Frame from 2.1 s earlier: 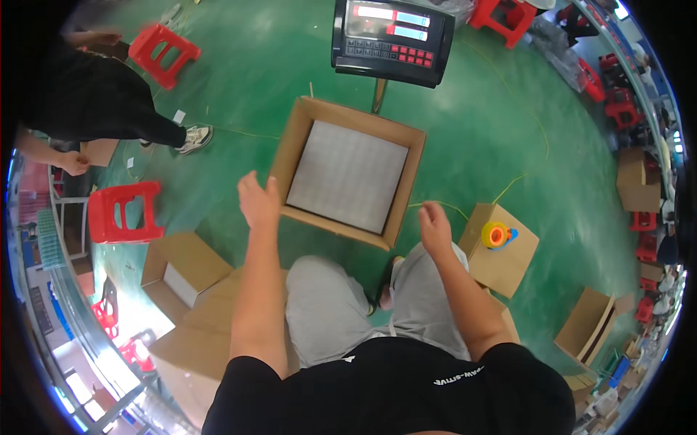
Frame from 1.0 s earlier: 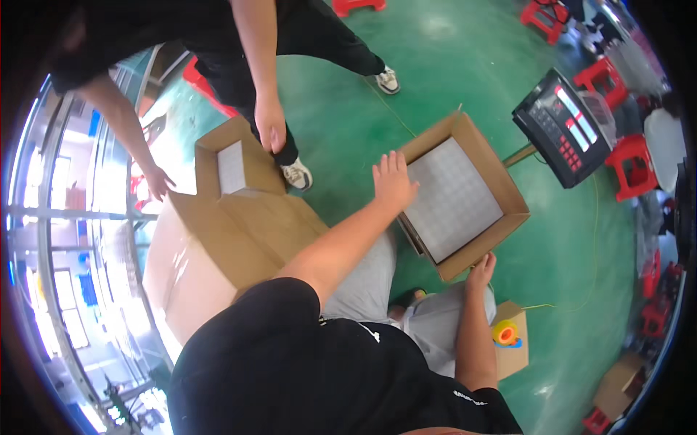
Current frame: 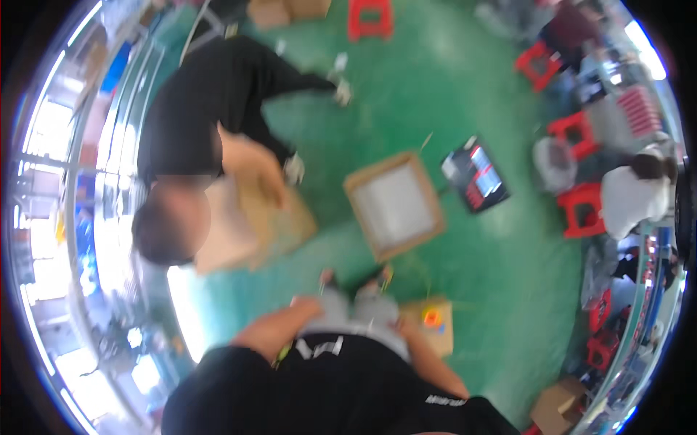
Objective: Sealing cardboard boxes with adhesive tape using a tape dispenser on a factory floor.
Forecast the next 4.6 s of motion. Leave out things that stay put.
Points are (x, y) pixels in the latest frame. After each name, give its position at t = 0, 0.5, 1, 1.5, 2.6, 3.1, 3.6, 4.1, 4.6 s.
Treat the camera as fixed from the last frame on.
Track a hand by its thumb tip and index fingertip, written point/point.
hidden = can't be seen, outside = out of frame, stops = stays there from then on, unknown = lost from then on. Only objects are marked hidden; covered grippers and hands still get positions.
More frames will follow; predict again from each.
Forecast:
left hand: (320, 314)/(316, 304) (307, 282)/(303, 285) (291, 292)/(280, 286) (347, 189)/(342, 176) (371, 221)/(373, 213) (374, 174)/(373, 160) (393, 172)/(385, 158) (397, 170)/(387, 162) (399, 168)/(388, 157)
right hand: (384, 324)/(393, 320) (382, 308)/(384, 310) (346, 340)/(351, 347) (395, 268)/(405, 265) (417, 214)/(425, 213) (407, 226)/(411, 221) (419, 227)/(423, 233) (419, 234)/(421, 236) (422, 237)/(424, 238)

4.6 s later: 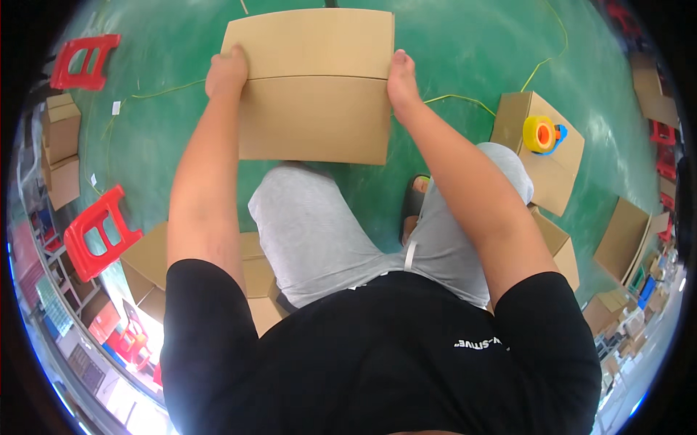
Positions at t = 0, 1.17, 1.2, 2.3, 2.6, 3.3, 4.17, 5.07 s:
brown cardboard box: (314, 83) (308, 86) (311, 83) (291, 96) (288, 97) (282, 104) (282, 104) (296, 100)
blue and orange tape dispenser with yellow roll: (543, 135) (543, 135) (543, 135) (379, 29) (329, 67) (284, 80) (250, 97) (257, 89)
left hand: (239, 46)/(220, 61) (250, 55)/(219, 65) (254, 58)/(223, 61) (325, 76)/(309, 56) (321, 74)/(311, 57) (269, 58)/(276, 58) (221, 93)/(223, 100) (228, 62)/(231, 77)
right hand: (398, 53)/(402, 56) (372, 55)/(380, 59) (374, 54)/(384, 57) (416, 40)/(419, 5) (375, 70)/(358, 35) (353, 72)/(315, 39) (308, 80)/(270, 73) (304, 92)/(282, 69)

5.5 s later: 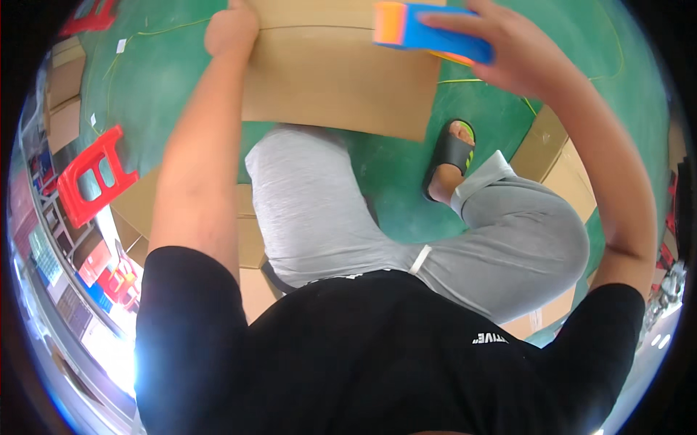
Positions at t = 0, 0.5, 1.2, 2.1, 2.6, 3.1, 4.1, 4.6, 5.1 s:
brown cardboard box: (340, 46) (328, 50) (396, 46) (377, 38) (339, 24) (317, 36) (150, 318) (222, 306) (227, 314)
blue and orange tape dispenser with yellow roll: (429, 32) (498, 63) (453, 57) (552, 149) (575, 182) stops
left hand: outside/(236, 19) (218, 1)/(207, 30) (444, 60)/(461, 31) (432, 65)/(407, 44) (431, 96)/(406, 70) (213, 25)/(233, 33) (156, 377)/(156, 354) (239, 354)/(253, 347) (250, 321)/(249, 310)
right hand: (475, 51)/(425, 17) (543, 100)/(509, 60) (488, 82)/(466, 56) (540, 71)/(537, 44) (580, 187)/(576, 177) (504, 36)/(496, 26) (100, 288)/(104, 264) (178, 313)/(168, 282) (676, 158)/(672, 145)

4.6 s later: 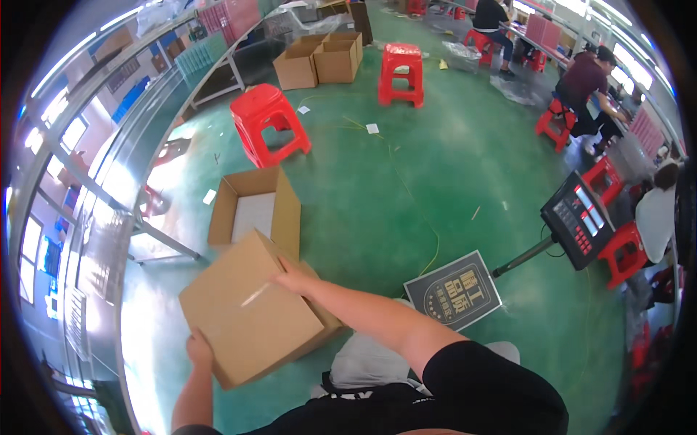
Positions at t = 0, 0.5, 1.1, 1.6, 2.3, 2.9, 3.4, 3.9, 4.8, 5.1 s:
left hand: (194, 328)/(201, 340) (261, 338)/(261, 333) (310, 339)/(318, 336) outside unknown
right hand: (271, 277)/(278, 259) (567, 397)/(568, 395) outside unknown

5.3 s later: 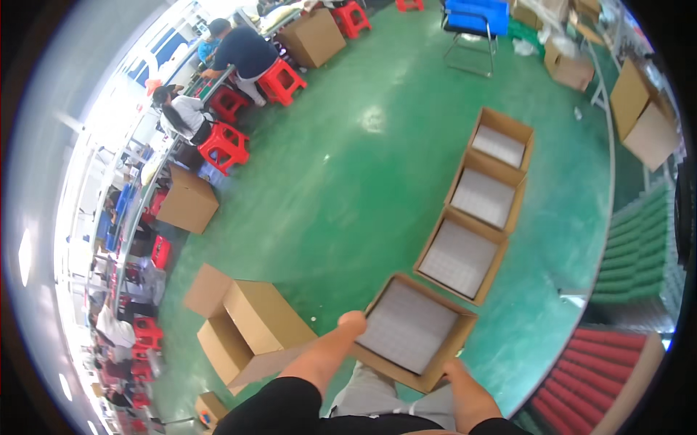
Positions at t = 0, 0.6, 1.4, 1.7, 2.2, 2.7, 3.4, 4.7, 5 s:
brown cardboard box: (412, 331) (363, 354) (282, 422) outside outside outside outside outside outside
left hand: (361, 320)/(361, 316) (312, 390)/(311, 390) outside outside outside outside outside outside outside
right hand: (443, 360)/(444, 362) (438, 347)/(443, 343) (306, 385)/(311, 379) (246, 425)/(248, 418) outside outside outside (196, 432)/(199, 432) (198, 431)/(202, 433)

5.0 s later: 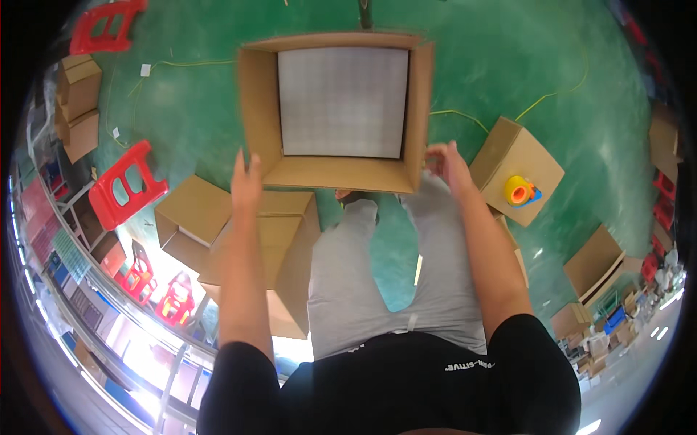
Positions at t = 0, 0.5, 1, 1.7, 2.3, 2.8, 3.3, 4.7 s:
brown cardboard box: (337, 111) (326, 115) (326, 115) (326, 115) (321, 98) (327, 125) (329, 110) (337, 105)
blue and orange tape dispenser with yellow roll: (522, 191) (522, 191) (522, 191) (522, 191) (522, 191) (522, 191) (522, 191) (474, 74)
left hand: (248, 161)/(240, 156) (354, 340)/(340, 336) (336, 389)/(338, 385) (235, 126)/(223, 131) (337, 114)/(317, 96) (334, 183)/(322, 163) (337, 88)/(317, 64) (331, 79)/(320, 60)
right hand: (434, 145)/(427, 159) (434, 307)/(452, 298) (436, 382)/(437, 379) (428, 127)/(441, 111) (358, 91)/(358, 85) (360, 109)/(372, 96) (422, 60)/(435, 51) (487, 77)/(480, 74)

